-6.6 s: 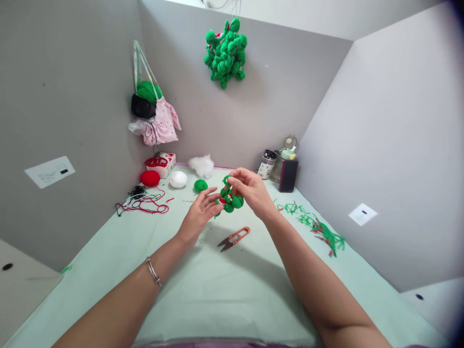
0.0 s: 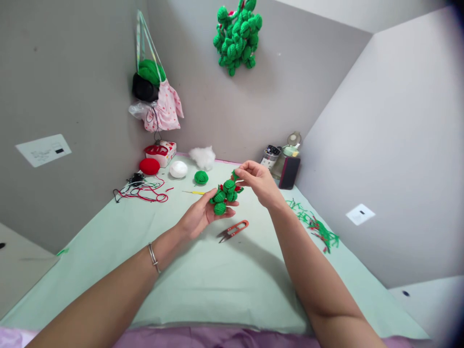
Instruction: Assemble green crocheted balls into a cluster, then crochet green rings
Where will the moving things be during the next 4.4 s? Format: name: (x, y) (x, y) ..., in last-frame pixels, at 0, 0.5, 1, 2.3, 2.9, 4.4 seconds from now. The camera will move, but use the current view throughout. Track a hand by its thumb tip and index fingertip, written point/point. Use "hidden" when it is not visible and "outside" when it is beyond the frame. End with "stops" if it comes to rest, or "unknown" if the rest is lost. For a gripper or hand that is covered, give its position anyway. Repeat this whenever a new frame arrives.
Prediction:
small green crocheted ball cluster: (225, 194) (238, 181) (244, 179) (223, 165) stops
left hand: (217, 188)/(234, 191) (212, 187)/(227, 199) (215, 192)/(224, 202) (223, 199)/(227, 207) (227, 199)/(229, 208) (223, 196)/(221, 199)
right hand: (235, 169)/(239, 174) (246, 162)/(249, 168) (248, 163)/(249, 167) unknown

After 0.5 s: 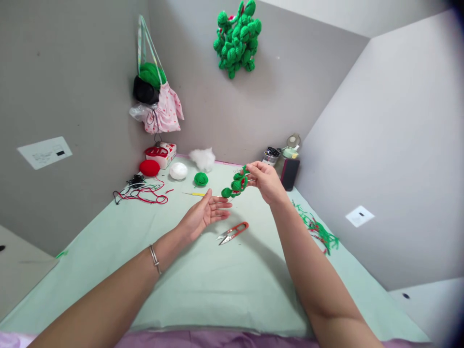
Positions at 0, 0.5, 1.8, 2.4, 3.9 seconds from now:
small green crocheted ball cluster: (238, 183) (244, 180) (223, 166) stops
left hand: (212, 189)/(227, 201) (215, 194)/(224, 204) (223, 201)/(227, 209) (227, 201)/(230, 210) (223, 198)/(221, 201)

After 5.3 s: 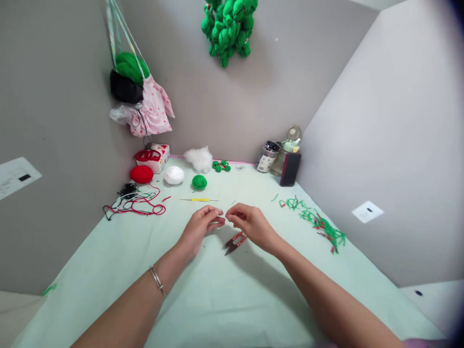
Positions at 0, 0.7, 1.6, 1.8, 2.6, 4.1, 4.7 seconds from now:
small metal ring: (223, 217) hidden (224, 207) (222, 205) (217, 204) stops
left hand: (222, 210)/(221, 215) (212, 207)/(214, 209) (222, 207)/(222, 209) (220, 205)/(219, 206) stops
right hand: (229, 215)/(226, 218) (212, 177)/(209, 178) (237, 225)/(229, 226) (231, 245)/(226, 246) (234, 206)/(231, 209) (160, 121)/(157, 119) (223, 202)/(222, 202)

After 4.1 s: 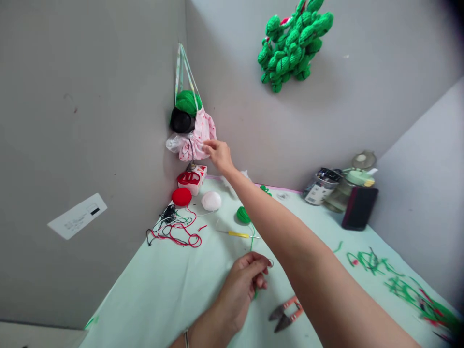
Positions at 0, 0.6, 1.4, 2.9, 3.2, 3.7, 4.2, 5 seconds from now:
yellow crochet hook: (238, 234) (238, 234) (238, 234) (269, 271) (304, 301) outside (348, 341) (336, 296)
small metal ring: (270, 263) (275, 269) hidden (284, 274) (274, 262) (302, 290) (296, 285) (279, 265)
left hand: (270, 261)/(268, 266) (276, 270)/(274, 270) (252, 247)/(258, 253) (283, 275)/(280, 274) (273, 265)/(271, 266) (304, 293)/(300, 295) (301, 288)/(295, 292) (279, 267)/(271, 267)
right hand: (206, 149)/(204, 147) (281, 263)/(278, 260) (285, 262)/(277, 259) (287, 279)/(277, 276) (313, 313)/(304, 313) outside (347, 330)/(327, 345) (395, 331)/(380, 310)

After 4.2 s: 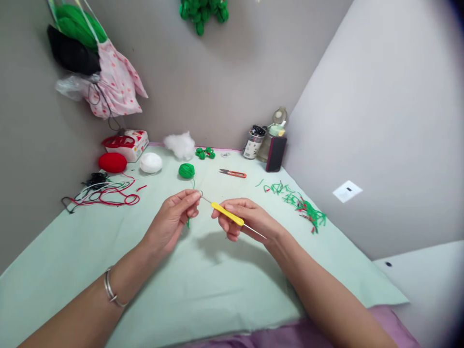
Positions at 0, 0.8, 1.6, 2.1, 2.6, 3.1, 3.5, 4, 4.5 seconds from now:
yellow crochet hook: (228, 214) (216, 187) (225, 184) (228, 185) (227, 187) (245, 202) (231, 198) (229, 200) (249, 188)
small metal ring: (200, 193) (190, 184) (195, 186) (194, 189) (198, 191) (210, 201) (200, 194) (182, 183) (198, 192)
left hand: (202, 193)/(201, 199) (187, 183)/(185, 188) (191, 186)/(190, 192) (192, 187)/(192, 192) (196, 190)/(195, 195) (209, 197)/(207, 204) (199, 192)/(196, 197) (182, 182)/(180, 188) (197, 192)/(196, 196)
right hand: (225, 206)/(215, 220) (243, 192)/(242, 187) (260, 178)/(253, 180) (257, 179)/(256, 182) (260, 179)/(256, 179) (232, 200)/(225, 201) (217, 208)/(213, 207) (211, 207)/(210, 216) (232, 188)/(231, 196)

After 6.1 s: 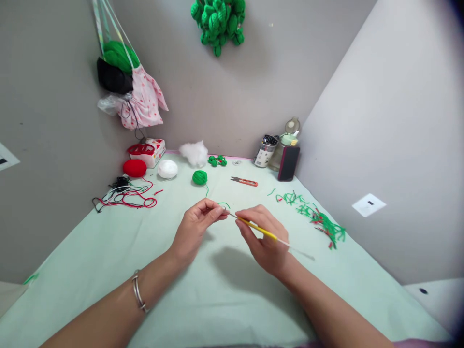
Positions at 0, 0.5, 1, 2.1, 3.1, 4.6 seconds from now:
yellow crochet hook: (260, 229) (269, 231) (257, 233) (263, 207) (263, 205) (247, 243)
small metal ring: (225, 210) (225, 208) (229, 209) (234, 211) (237, 212) hidden
left hand: (224, 206)/(222, 213) (224, 208)/(224, 213) (227, 209)/(228, 213) (220, 203)/(220, 217) (222, 206)/(219, 222) (233, 213)/(230, 198)
right hand: (241, 222)/(233, 215) (245, 220)/(236, 217) (240, 220)/(232, 217) (242, 207)/(238, 205) (240, 207)/(236, 205) (235, 223)/(223, 215)

